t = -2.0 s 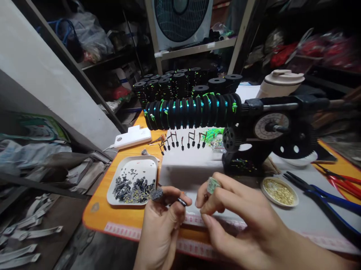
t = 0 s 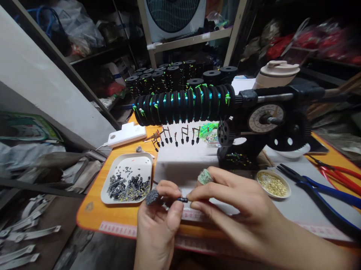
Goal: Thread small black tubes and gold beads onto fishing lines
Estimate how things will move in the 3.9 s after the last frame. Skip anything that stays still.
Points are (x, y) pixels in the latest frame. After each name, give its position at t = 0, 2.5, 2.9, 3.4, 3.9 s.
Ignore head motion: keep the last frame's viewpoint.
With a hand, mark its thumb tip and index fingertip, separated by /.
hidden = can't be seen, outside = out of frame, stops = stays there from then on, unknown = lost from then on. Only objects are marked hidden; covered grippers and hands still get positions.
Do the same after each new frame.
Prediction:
bundle of gray rubber stoppers on wires: (152, 197) hidden (175, 190) (174, 192) (167, 197)
right hand: (201, 198)/(191, 205) (200, 205)/(192, 215) (192, 188)/(187, 194) (197, 192)/(193, 201) (196, 195)/(191, 204)

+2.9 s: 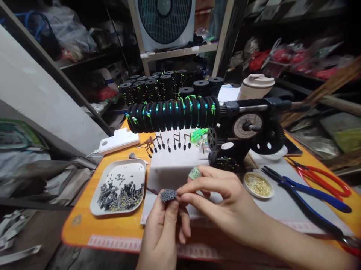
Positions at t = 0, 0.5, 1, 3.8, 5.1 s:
bundle of gray rubber stoppers on wires: (169, 196) (168, 198) (161, 204) (151, 258) (163, 218)
bundle of orange beads on wires: (169, 197) (169, 197) (169, 197) (169, 197) (176, 194)
left hand: (178, 196)/(186, 204) (178, 197)/(179, 201) (168, 202)/(167, 220) (166, 224)/(174, 226) (184, 194)/(184, 198)
right hand: (185, 194)/(179, 199) (189, 197)/(186, 206) (188, 200)/(184, 209) (193, 233)/(192, 227) (192, 197)/(194, 201)

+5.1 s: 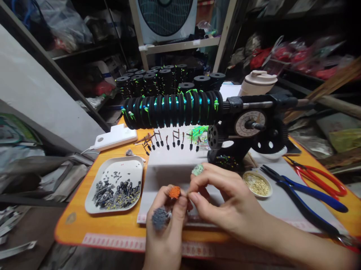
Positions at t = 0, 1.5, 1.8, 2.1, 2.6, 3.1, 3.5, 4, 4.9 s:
bundle of gray rubber stoppers on wires: (160, 218) (165, 221) (156, 201) (175, 196) (168, 193) (150, 203) (153, 201) (140, 216) (106, 181)
left hand: (183, 193)/(182, 197) (164, 203)/(168, 197) (168, 200)/(171, 202) (185, 197)/(193, 207) (183, 194)/(181, 198) (163, 198)/(166, 208) (167, 197)/(172, 208) (150, 205)/(155, 209) (110, 186)/(111, 192)
right hand: (190, 196)/(193, 201) (202, 192)/(203, 200) (192, 197)/(190, 203) (190, 191)/(185, 196) (193, 192)/(189, 199) (195, 186)/(195, 195) (193, 189)/(193, 197) (197, 198)/(191, 206) (195, 206)/(186, 208)

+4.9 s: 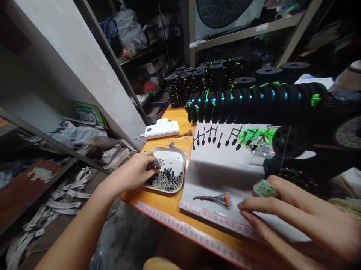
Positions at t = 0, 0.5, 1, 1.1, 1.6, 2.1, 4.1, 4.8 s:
bundle of gray rubber stoppers on wires: (155, 164) (153, 148) (185, 163) (193, 173) (208, 182) (208, 183) hidden (229, 193)
small gold bead fitting: hidden hidden (207, 183) (220, 192) (239, 198) (239, 198) hidden hidden
left hand: (158, 169)/(158, 174) (159, 158)/(159, 159) (212, 175)/(199, 182) (223, 182)/(208, 187) (239, 195)/(228, 200) (240, 195)/(227, 200) unknown
right hand: (255, 214)/(242, 211) (253, 212)/(240, 210) (258, 207)/(251, 212) (264, 209)/(261, 219) (268, 216)/(275, 233) (266, 214)/(283, 232) (260, 236)/(239, 234) (252, 195)/(244, 196)

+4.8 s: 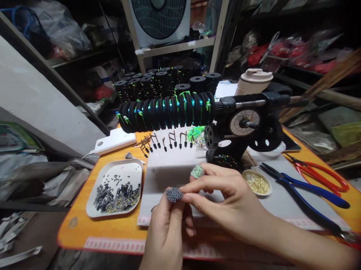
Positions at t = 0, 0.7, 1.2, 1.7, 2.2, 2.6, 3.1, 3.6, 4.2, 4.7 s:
bundle of gray rubber stoppers on wires: (174, 195) (155, 196) (162, 189) (112, 207) (153, 189) (150, 193) (165, 212) (137, 207) (138, 233) (145, 237)
bundle of orange beads on wires: (177, 199) (177, 199) (177, 199) (177, 199) (177, 199) (170, 187) (183, 197) (156, 199) (161, 211) (165, 211)
left hand: (184, 194)/(189, 203) (166, 198)/(171, 211) (172, 193)/(174, 208) (141, 198)/(150, 220) (164, 196)/(165, 195) (169, 189)/(169, 192) (183, 197)/(180, 204) (169, 198)/(166, 203) (163, 204)/(167, 214) (162, 203)/(166, 212)
right hand: (186, 192)/(181, 196) (189, 194)/(182, 198) (197, 196)/(183, 196) (198, 199)/(196, 206) (195, 185)/(195, 195) (192, 194)/(188, 200) (191, 192)/(189, 198) (191, 198)/(184, 204) (192, 201)/(185, 209) (191, 200)/(189, 209)

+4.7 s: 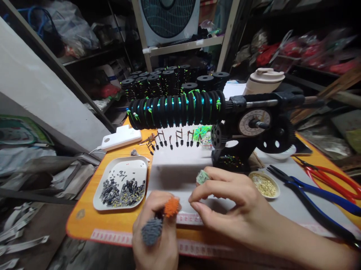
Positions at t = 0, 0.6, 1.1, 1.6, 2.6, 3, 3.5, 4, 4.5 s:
bundle of gray rubber stoppers on wires: (152, 231) (161, 217) (181, 201) (181, 202) (181, 206) (182, 203) (156, 207) (163, 198) (169, 217)
bundle of orange beads on wires: (171, 207) (183, 184) stops
left hand: (168, 199)/(172, 208) (167, 200)/(169, 198) (197, 196)/(201, 224) unknown
right hand: (197, 198)/(195, 206) (196, 196)/(192, 201) (193, 190)/(187, 195) (198, 192)/(199, 198) (196, 199)/(190, 204) (196, 198)/(191, 202) (201, 200)/(201, 206) (203, 195)/(205, 205) (205, 200)/(204, 209)

